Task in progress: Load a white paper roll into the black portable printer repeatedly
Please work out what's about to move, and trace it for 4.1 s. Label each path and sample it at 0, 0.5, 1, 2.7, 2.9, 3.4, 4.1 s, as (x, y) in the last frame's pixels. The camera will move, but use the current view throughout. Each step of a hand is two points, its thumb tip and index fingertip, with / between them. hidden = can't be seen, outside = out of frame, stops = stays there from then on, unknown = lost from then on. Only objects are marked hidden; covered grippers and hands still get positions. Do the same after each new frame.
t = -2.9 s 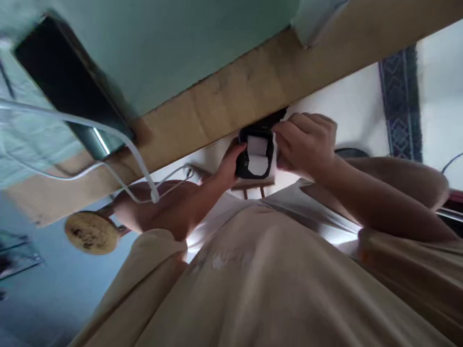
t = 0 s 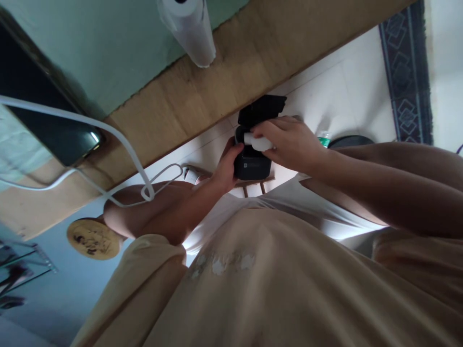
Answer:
white paper roll: (258, 142) (259, 139) (252, 144) (248, 172) (254, 168) (251, 164) (254, 151)
left hand: (242, 141)/(244, 139) (239, 142)/(241, 139) (250, 155)/(243, 138) unknown
right hand: (269, 146)/(252, 136) (266, 144)/(251, 134) (254, 153)/(254, 153) (249, 163)/(242, 123) (253, 159)/(245, 121) (260, 154)/(244, 129) (260, 150)/(254, 139)

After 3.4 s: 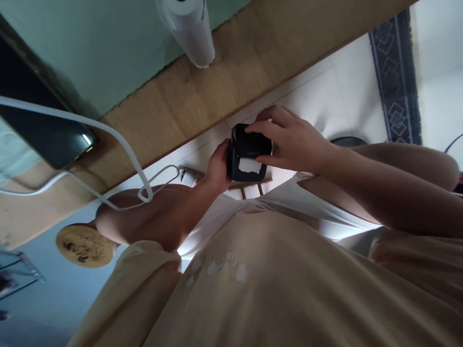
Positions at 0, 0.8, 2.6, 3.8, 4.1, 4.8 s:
white paper roll: (190, 30) (190, 30) hidden (250, 142) (248, 146) (253, 168)
white paper roll: (250, 166) (252, 153) hidden hidden hidden hidden
left hand: (230, 134)/(243, 144) (244, 144)/(246, 146) (232, 145)/(245, 150) (241, 141)/(243, 144) (248, 153)/(242, 143) (251, 155)/(243, 139)
right hand: (259, 155)/(243, 130) (258, 151)/(252, 141) unknown

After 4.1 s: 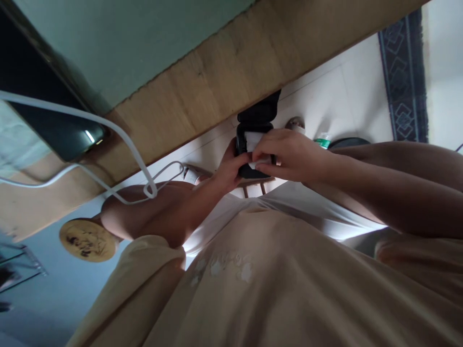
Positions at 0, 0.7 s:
white paper roll: (255, 143) (259, 165)
right hand: (259, 159)/(256, 159) (262, 139)/(257, 120)

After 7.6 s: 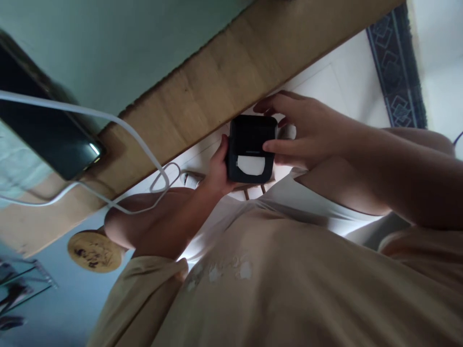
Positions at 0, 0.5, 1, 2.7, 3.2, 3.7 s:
black portable printer: (252, 148) (256, 155) (261, 151) (256, 157) stops
white paper roll: (250, 165) (255, 172) (261, 154) hidden (197, 45) (197, 45)
left hand: (223, 128)/(254, 138) (230, 130)/(250, 142) (247, 141)/(254, 144) (240, 142)/(259, 148) (242, 145)/(257, 150) (243, 144)/(257, 153)
right hand: (265, 144)/(252, 114) (269, 160)/(254, 124) (272, 146)/(267, 146) unknown

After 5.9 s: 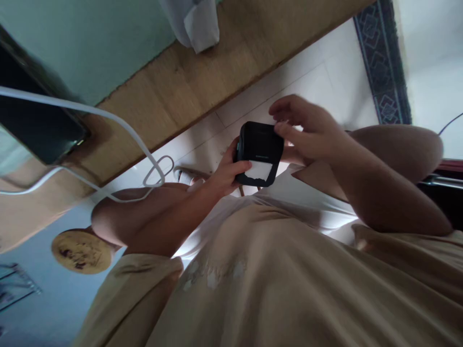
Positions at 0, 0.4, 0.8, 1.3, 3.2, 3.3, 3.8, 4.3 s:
white paper roll: (192, 21) (192, 21) (192, 21) (192, 21) (192, 21) (192, 21) (242, 95) (273, 140)
white paper roll: (258, 171) (251, 172) (252, 165) (254, 163) outside stops
left hand: (255, 163)/(249, 138) (233, 136)/(249, 145) (232, 135)/(248, 142) (235, 132)/(248, 139) (245, 148)/(254, 151) (244, 148)/(254, 153) (244, 147)/(251, 151) (245, 142)/(251, 146)
right hand: (275, 127)/(269, 114) (255, 158)/(250, 124) (257, 149)/(252, 121) (265, 148)/(258, 123) unknown

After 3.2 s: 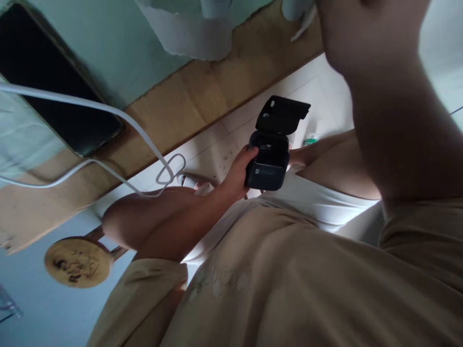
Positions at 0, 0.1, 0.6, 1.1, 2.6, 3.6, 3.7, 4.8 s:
black portable printer: (271, 152) (269, 152) (267, 152) (266, 148) (263, 142) (267, 140) stops
white paper roll: (206, 23) (206, 23) (254, 88) (288, 134) (283, 143) (290, 137) (289, 136) (279, 135)
left hand: (258, 145)/(266, 149) (258, 145)/(266, 150) (257, 144)/(262, 149) (258, 140)/(262, 145) (255, 135)/(258, 142) (257, 134)/(259, 140) stops

